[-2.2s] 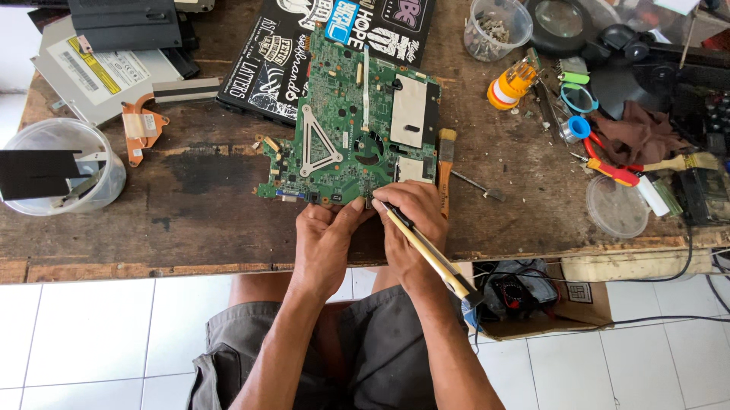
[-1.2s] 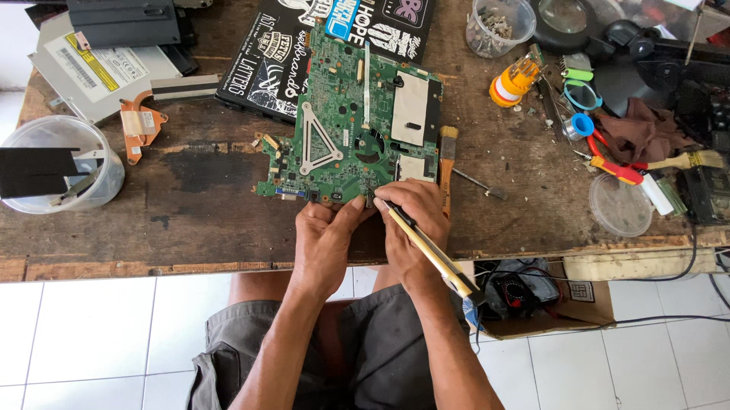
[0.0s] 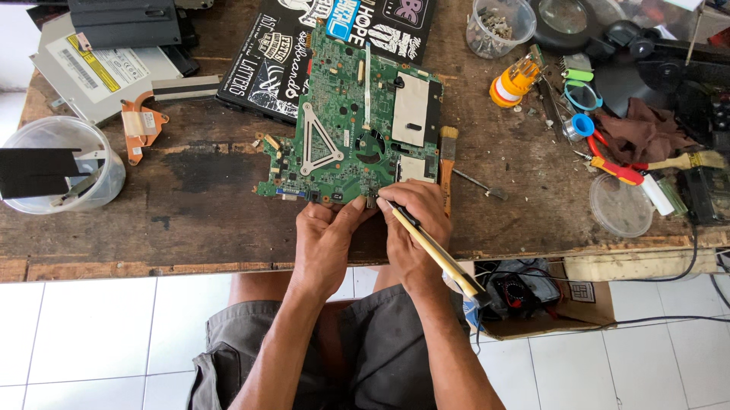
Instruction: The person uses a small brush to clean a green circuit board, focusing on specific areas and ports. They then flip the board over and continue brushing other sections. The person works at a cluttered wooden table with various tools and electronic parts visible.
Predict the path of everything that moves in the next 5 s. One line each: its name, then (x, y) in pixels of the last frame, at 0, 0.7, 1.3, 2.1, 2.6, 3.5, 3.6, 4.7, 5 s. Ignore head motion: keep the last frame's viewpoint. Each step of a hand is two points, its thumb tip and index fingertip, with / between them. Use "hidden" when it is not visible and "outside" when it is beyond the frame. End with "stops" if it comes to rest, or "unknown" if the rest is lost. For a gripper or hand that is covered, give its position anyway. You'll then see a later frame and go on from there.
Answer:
yellow utility knife: (432, 247) (435, 246) (432, 248) (434, 247) (433, 247) (471, 240) (475, 241) (450, 151) (447, 154)
left hand: (363, 201)/(367, 197) (361, 202)/(365, 203) (366, 195)/(372, 192) (365, 197)/(370, 195) (361, 203)/(366, 201) (358, 202)/(362, 199) (358, 201)/(363, 199) (355, 202)/(357, 208) (355, 200)/(357, 208)
right hand: (380, 194)/(381, 192) (380, 194)/(381, 193) (379, 194)/(379, 194) (378, 195)/(380, 193) (378, 194)/(376, 192) (402, 198)/(403, 195) (404, 200)/(404, 197) (378, 188)/(380, 176) (375, 183)/(376, 171)

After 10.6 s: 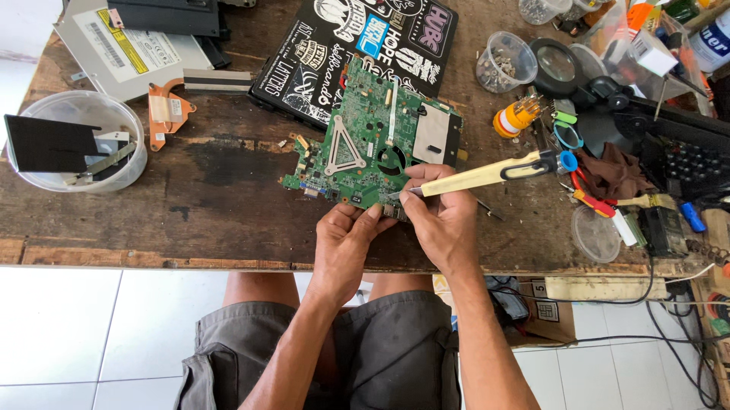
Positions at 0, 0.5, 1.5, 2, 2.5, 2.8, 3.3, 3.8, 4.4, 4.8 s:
yellow utility knife: (476, 177) (474, 176) (481, 219) (468, 248) (466, 256) (469, 255) (470, 257) (475, 259) (477, 256) (490, 236)
right hand: (404, 192)/(407, 173) (403, 191)/(406, 173) (410, 192)/(409, 182) (405, 198)/(409, 194) (401, 204)/(405, 200) (402, 203)/(407, 201) (404, 204)/(406, 202) (406, 204)/(408, 201) (405, 204)/(407, 201) (413, 196)/(413, 198)

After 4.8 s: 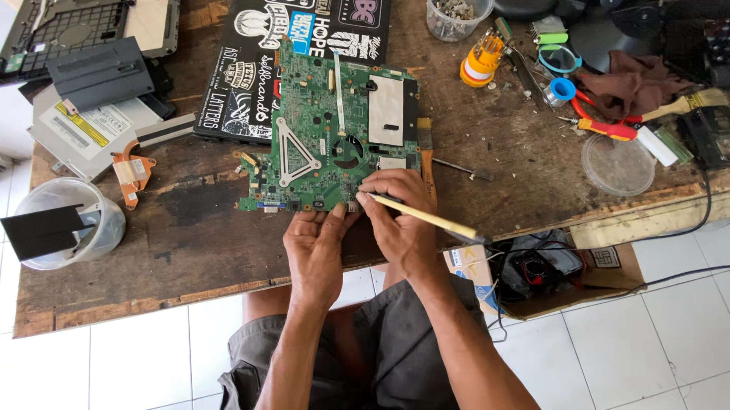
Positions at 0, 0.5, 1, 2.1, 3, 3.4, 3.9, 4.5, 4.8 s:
green circuit board: (336, 133) (335, 137) (321, 140) (327, 138) (318, 138) stops
yellow utility knife: (422, 215) (460, 209) (450, 160) (389, 170) stops
small brush with orange wooden handle: (427, 162) (427, 162) (427, 162) (453, 161) (348, 166) (340, 165) (344, 166) (393, 146) (465, 176)
left hand: (338, 212)/(337, 212) (337, 211)/(336, 213) (332, 209)/(329, 215) (335, 204)/(335, 203) (334, 207)/(337, 211) (331, 207)/(334, 213) (336, 205)/(336, 211) (330, 209)/(331, 217) (323, 203)/(326, 207)
right hand: (358, 188)/(360, 190) (381, 186)/(384, 186) (464, 195)/(488, 156) (423, 157)/(427, 160) (318, 184)/(321, 180) (305, 166)/(311, 174) (312, 181)/(316, 178) (362, 151)/(360, 138) (436, 163)/(439, 152)

